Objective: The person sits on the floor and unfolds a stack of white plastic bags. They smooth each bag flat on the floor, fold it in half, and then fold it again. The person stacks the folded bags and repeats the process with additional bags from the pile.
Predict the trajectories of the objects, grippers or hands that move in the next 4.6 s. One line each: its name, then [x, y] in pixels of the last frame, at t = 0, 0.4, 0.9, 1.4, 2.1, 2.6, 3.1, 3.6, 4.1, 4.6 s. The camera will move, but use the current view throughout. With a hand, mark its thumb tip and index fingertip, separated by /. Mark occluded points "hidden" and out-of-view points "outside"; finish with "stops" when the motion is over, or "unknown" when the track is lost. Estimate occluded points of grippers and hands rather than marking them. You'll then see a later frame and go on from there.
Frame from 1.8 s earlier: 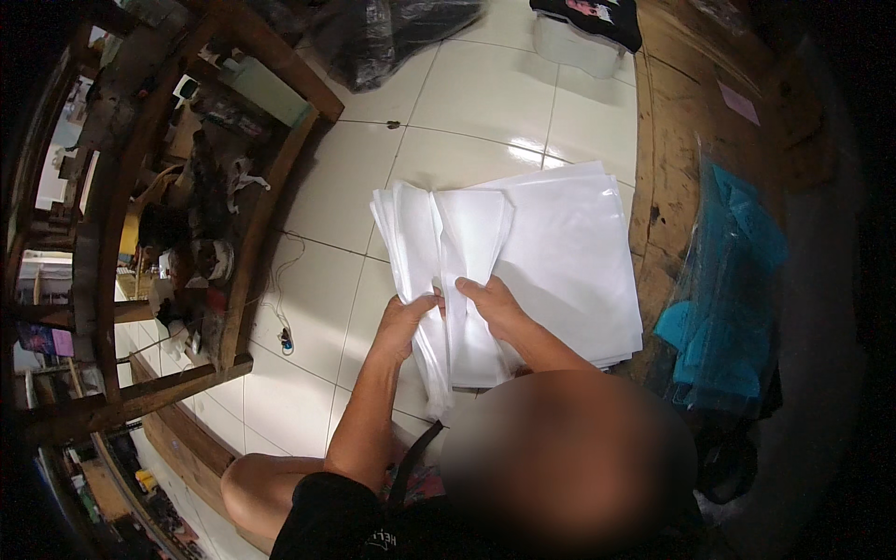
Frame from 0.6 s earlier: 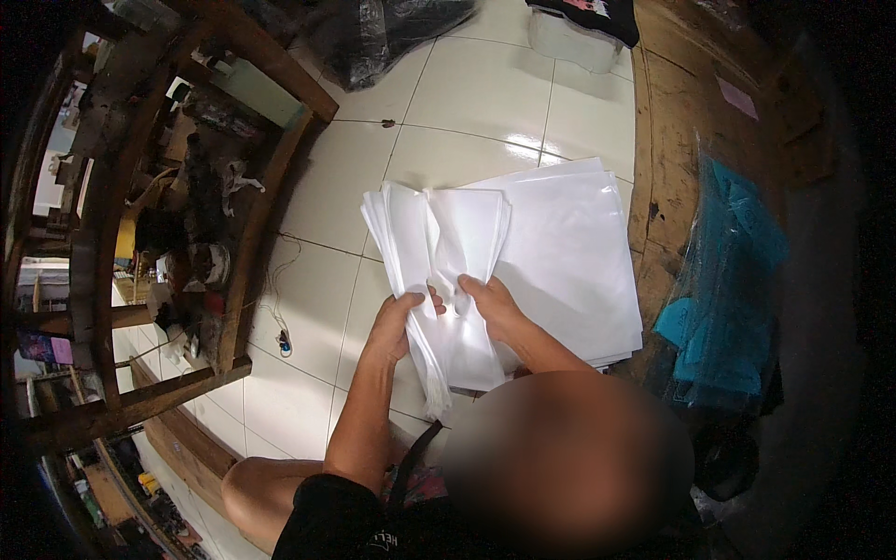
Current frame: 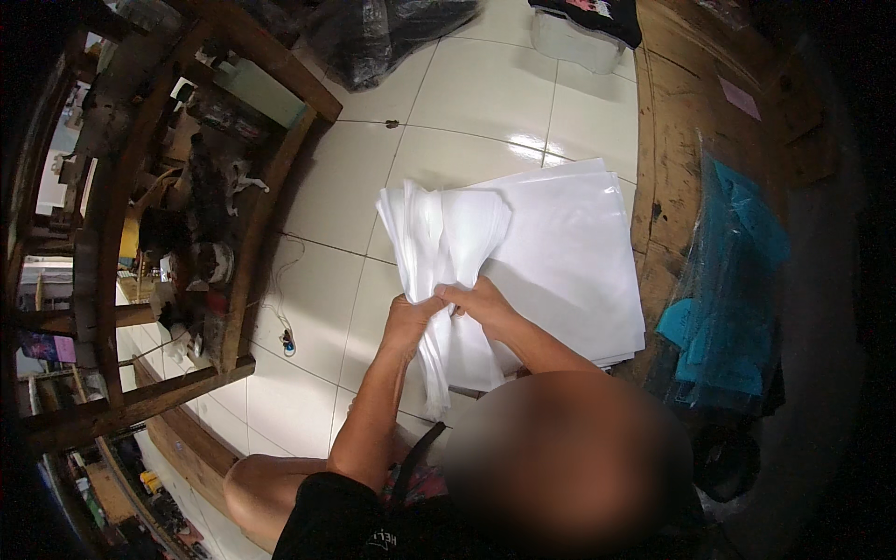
right hand: [439, 286]/[441, 286] [450, 281]/[447, 282] [452, 278]/[448, 283] [462, 271]/[454, 282] [440, 283]/[443, 287] [447, 277]/[443, 286] [438, 287]/[440, 283] [442, 282]/[444, 285] [458, 274]/[454, 283] [447, 285]/[444, 277]

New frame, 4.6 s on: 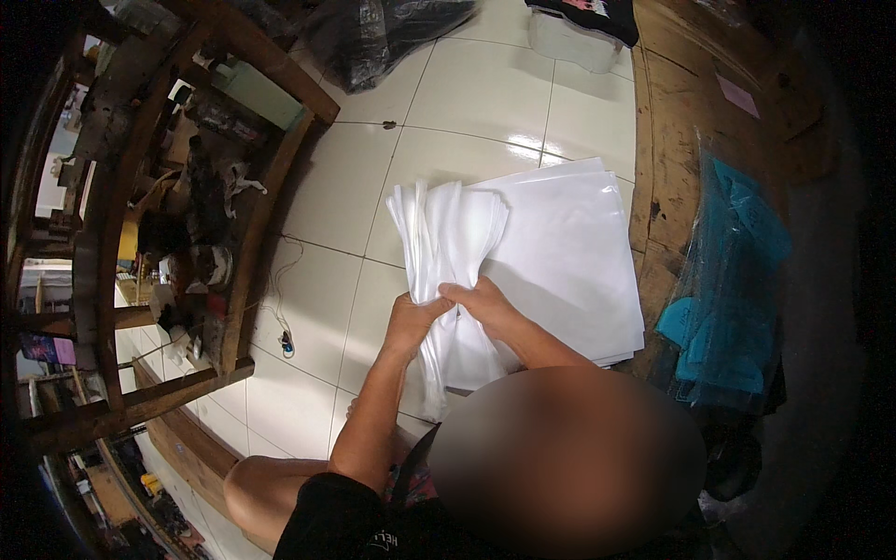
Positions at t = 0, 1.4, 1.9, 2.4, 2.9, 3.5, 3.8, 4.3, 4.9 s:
left hand: [449, 299]/[444, 292] [431, 304]/[433, 300] [435, 300]/[439, 296] [446, 298]/[443, 292] [428, 298]/[434, 293] [435, 298]/[438, 292] [451, 300]/[450, 295] [444, 296]/[440, 291] [434, 298]/[434, 292]
right hand: [445, 286]/[442, 279] [447, 286]/[448, 296] [444, 282]/[445, 286] [440, 286]/[439, 288] [456, 274]/[449, 280] [456, 276]/[450, 281] stops

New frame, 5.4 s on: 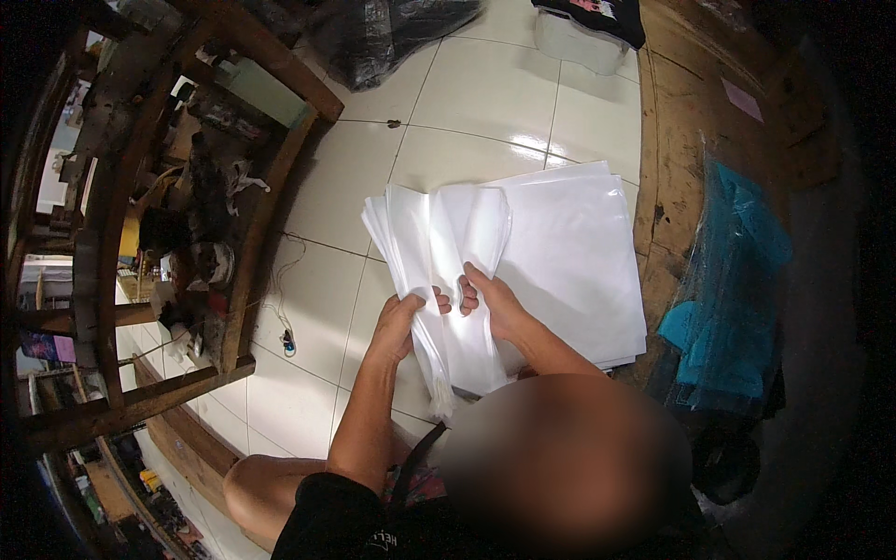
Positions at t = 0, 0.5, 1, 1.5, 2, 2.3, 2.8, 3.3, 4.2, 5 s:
left hand: [429, 298]/[437, 292] [452, 299]/[451, 293] [446, 298]/[449, 293] [445, 299]/[454, 298] [450, 297]/[449, 292] [442, 296]/[443, 293] [424, 298]/[429, 292] [432, 295]/[435, 291] [451, 305]/[448, 293] [452, 298]/[451, 293]
right hand: [462, 275]/[463, 290] [445, 287]/[445, 285] [457, 277]/[451, 281] [462, 282]/[458, 290] [457, 278]/[451, 279] [453, 276]/[452, 286] [457, 278]/[460, 289] [467, 269]/[460, 281] [445, 284]/[444, 285] [449, 280]/[449, 284]

